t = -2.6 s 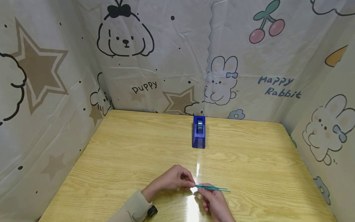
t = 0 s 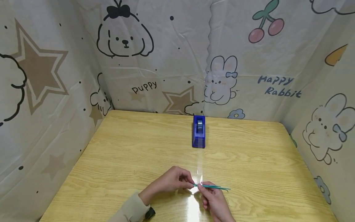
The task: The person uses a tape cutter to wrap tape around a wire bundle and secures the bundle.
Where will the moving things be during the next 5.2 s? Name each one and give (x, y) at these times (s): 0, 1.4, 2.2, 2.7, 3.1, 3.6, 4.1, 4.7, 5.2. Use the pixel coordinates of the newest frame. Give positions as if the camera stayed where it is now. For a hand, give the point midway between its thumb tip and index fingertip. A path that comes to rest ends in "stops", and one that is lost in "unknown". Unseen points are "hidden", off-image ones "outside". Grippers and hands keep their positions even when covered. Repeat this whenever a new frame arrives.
right hand: (197, 183) (212, 182) stops

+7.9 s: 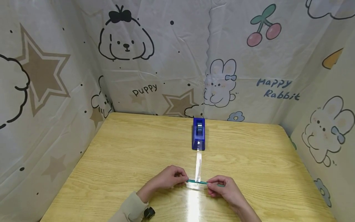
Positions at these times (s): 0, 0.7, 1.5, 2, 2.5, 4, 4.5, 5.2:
left hand: (187, 178) (187, 178) (187, 175) (187, 176) (187, 174) (188, 173) stops

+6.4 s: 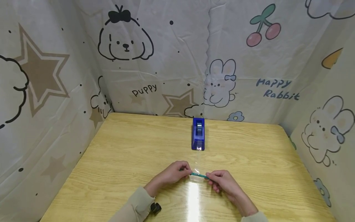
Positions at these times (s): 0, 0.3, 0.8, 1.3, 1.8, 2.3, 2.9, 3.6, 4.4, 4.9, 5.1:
right hand: (204, 175) (205, 176) (205, 175) (205, 173) (205, 173) (206, 173) (207, 172) (208, 173) (207, 170) stops

